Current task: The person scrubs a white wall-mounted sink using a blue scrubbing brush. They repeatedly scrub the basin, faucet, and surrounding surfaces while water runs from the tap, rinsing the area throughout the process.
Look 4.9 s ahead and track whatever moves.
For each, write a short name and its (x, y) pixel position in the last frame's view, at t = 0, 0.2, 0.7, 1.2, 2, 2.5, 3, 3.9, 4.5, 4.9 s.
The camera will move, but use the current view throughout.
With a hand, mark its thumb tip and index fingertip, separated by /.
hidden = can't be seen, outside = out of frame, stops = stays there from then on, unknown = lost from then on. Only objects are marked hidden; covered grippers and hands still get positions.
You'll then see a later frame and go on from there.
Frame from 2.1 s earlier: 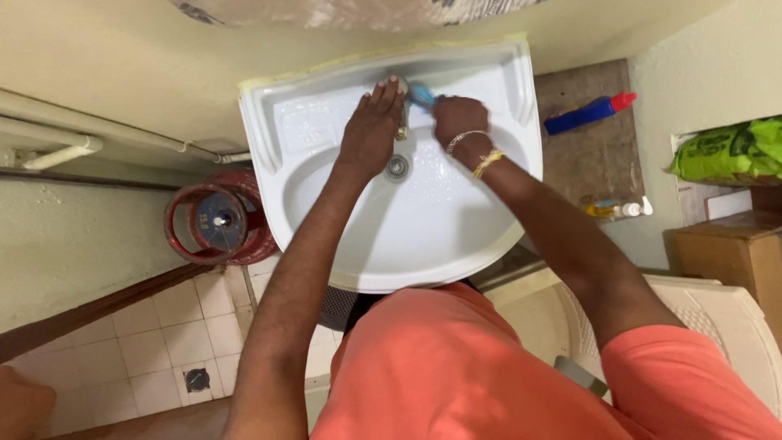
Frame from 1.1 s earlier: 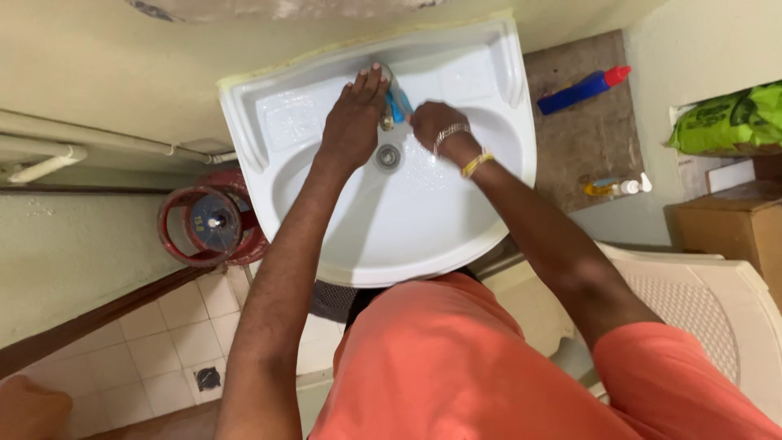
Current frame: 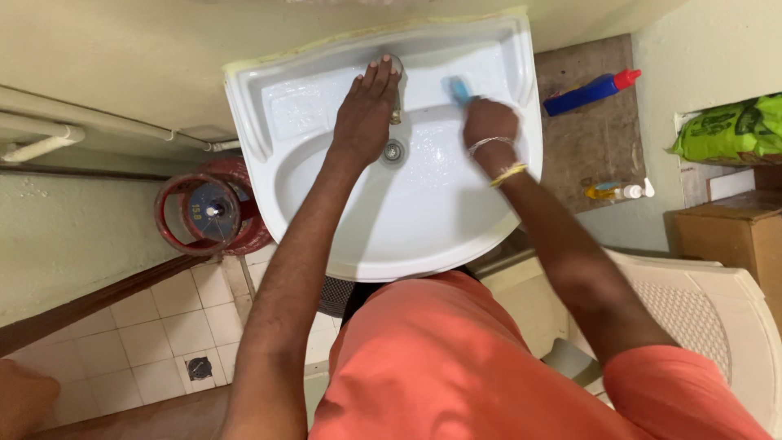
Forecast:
blue scrubbing brush: (461, 93) (450, 87) (485, 113) (376, 236) (460, 120) (417, 185) (394, 198) (351, 222) (375, 206) (418, 148)
left hand: (370, 108)/(391, 67) (376, 106)/(394, 67) (389, 106)/(394, 65) (384, 111)/(395, 68) (372, 108)/(390, 67) (368, 105)/(388, 68) (374, 103)/(392, 68) (364, 104)/(394, 66) (366, 108)/(390, 66) (363, 111)/(392, 68)
right hand: (476, 114)/(478, 114) (464, 104)/(471, 108) (505, 123)/(508, 126) (392, 239)/(402, 238) (467, 136)/(470, 139) (426, 182)/(425, 184) (355, 198)/(360, 202) (363, 225)/(364, 224) (396, 206)/(396, 207) (426, 156)/(419, 169)

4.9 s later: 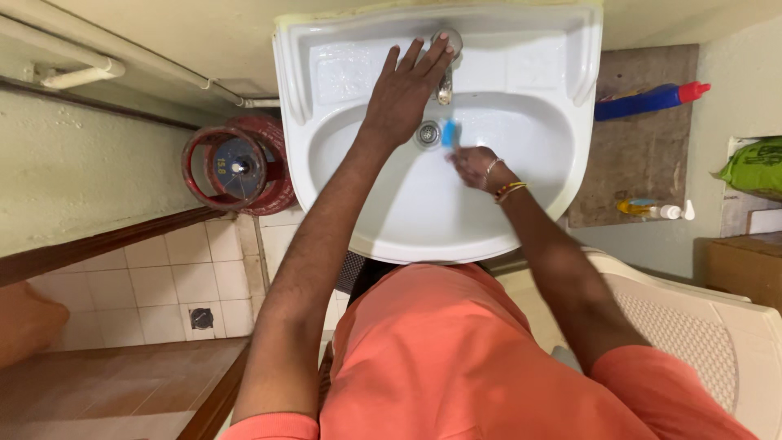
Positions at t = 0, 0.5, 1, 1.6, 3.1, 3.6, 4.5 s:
blue scrubbing brush: (451, 138) (440, 110) (437, 116) (451, 111) (491, 99) (490, 116) (495, 114)
left hand: (407, 89)/(447, 47) (429, 147)/(425, 133) (443, 121)/(445, 128) (455, 121)/(456, 130) (497, 121)/(496, 124) (497, 128)/(496, 137) (506, 131)/(503, 136)
right hand: (457, 148)/(448, 160) (444, 119)/(439, 127) (441, 121)/(444, 127) (452, 116)/(455, 124) (494, 107)/(493, 114) (490, 119)/(495, 126) (497, 115)/(498, 121)

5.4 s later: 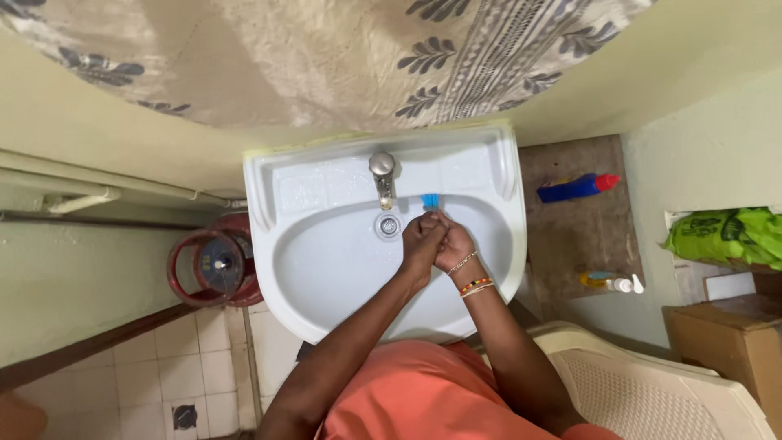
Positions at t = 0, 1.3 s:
blue scrubbing brush: (430, 204) (391, 222)
left hand: (442, 230)/(441, 229) (399, 232)/(402, 237)
right hand: (437, 217)/(439, 225) (398, 222)/(398, 230)

